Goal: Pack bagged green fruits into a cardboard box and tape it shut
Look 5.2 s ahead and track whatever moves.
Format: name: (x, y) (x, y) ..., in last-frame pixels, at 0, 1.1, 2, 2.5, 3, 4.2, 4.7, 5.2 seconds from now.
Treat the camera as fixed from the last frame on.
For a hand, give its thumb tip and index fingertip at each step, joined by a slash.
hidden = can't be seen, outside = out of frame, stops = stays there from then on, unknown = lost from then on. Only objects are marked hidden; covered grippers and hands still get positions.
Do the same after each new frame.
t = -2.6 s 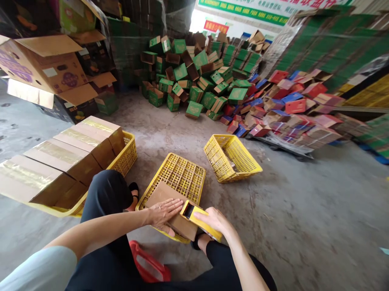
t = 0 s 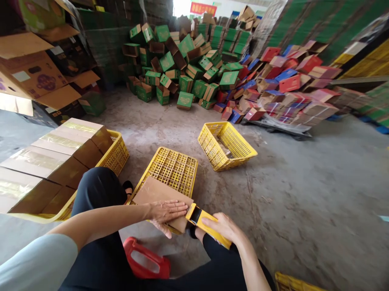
small brown cardboard box: (163, 204) (164, 204) hidden hidden (162, 204) (154, 212) (152, 215) (157, 212)
yellow tape dispenser: (208, 225) (217, 232) (210, 226) (213, 225) (189, 210) (202, 225) (203, 226) (209, 233)
left hand: (171, 239)/(187, 212) (175, 242)/(192, 218) unknown
right hand: (203, 219)/(211, 228) (214, 229)/(218, 235) (200, 220)/(208, 222) (205, 219)/(216, 227) (181, 202)/(194, 213) (190, 213)/(205, 227) (193, 216)/(210, 229) (201, 226)/(213, 238)

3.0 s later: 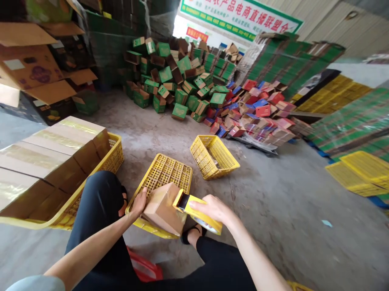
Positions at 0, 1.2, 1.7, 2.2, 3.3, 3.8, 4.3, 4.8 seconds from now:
small brown cardboard box: (165, 208) (168, 214) (169, 217) (173, 214) (167, 200) (174, 212) stops
yellow tape dispenser: (198, 212) (211, 224) (211, 225) (214, 231) (201, 206) (208, 226) (211, 235) (200, 230)
left hand: (149, 185)/(153, 191) (163, 218)/(170, 193) (168, 243)/(184, 205) (168, 240)/(186, 205) (173, 222)/(187, 189) (180, 248)/(193, 211) (177, 248)/(193, 214) (180, 252)/(191, 221)
right hand: (191, 205)/(201, 215) (201, 214)/(212, 225) (202, 217)/(215, 227) (209, 225)/(216, 236) (197, 200)/(202, 210) (208, 223)/(207, 229) (211, 232)/(211, 237) (198, 226)/(201, 234)

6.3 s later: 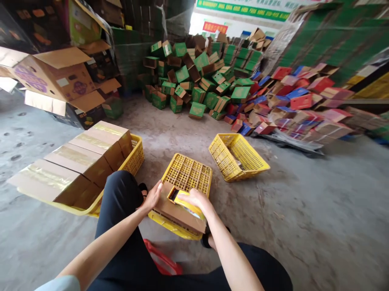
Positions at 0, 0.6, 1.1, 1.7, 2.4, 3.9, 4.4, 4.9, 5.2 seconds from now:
small brown cardboard box: (177, 210) (181, 211) (183, 210) (183, 212) (186, 211) stops
yellow tape dispenser: (185, 202) (187, 202) (192, 204) (196, 207) (200, 211) (207, 217) (211, 220) (213, 222) (214, 223)
left hand: (162, 184)/(164, 182) (168, 218)/(172, 189) (170, 218)/(174, 191) (171, 220)/(176, 194) (175, 224)/(182, 196) (184, 234)/(192, 204) (186, 232)/(193, 204) unknown
right hand: (180, 197)/(188, 201) (179, 195)/(188, 203) (186, 199)/(193, 207) unknown

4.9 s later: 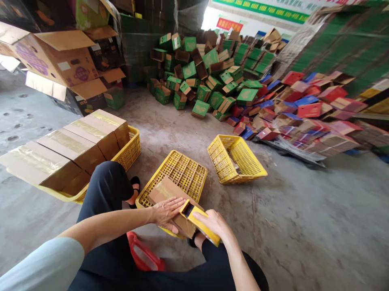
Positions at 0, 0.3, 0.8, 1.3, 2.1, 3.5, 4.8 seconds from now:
yellow tape dispenser: (200, 221) (201, 222) (204, 226) (207, 230) (212, 236) (221, 247) (227, 259)
right hand: (195, 212)/(202, 225) (197, 214)/(204, 225) (199, 217)/(206, 229) (206, 223)/(212, 235) (209, 229)/(214, 239) (216, 240)/(219, 248) (225, 252)/(225, 261)

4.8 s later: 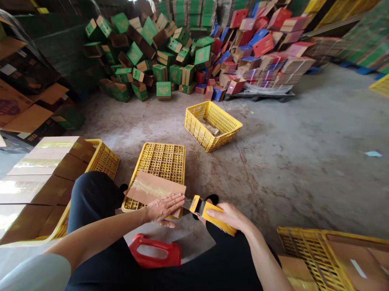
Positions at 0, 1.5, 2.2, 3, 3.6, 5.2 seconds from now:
yellow tape dispenser: (213, 215) (215, 216) (219, 219) (222, 219) (225, 219) hidden
left hand: (174, 226)/(184, 201) (175, 226)/(185, 201) (174, 223)/(186, 203) (174, 222)/(185, 203) (174, 218)/(184, 203) (173, 222)/(185, 205)
right hand: (207, 210)/(213, 217) (210, 212)/(220, 219) (214, 215)/(223, 222) unknown

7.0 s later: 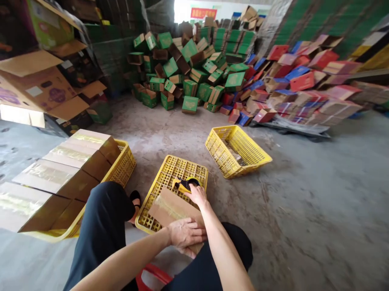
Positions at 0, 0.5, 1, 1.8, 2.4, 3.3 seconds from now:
left hand: (197, 257)/(207, 239) (194, 246)/(200, 226) (157, 209)/(154, 196) (164, 218)/(168, 204) (163, 213)/(168, 199) (168, 236)/(173, 222)

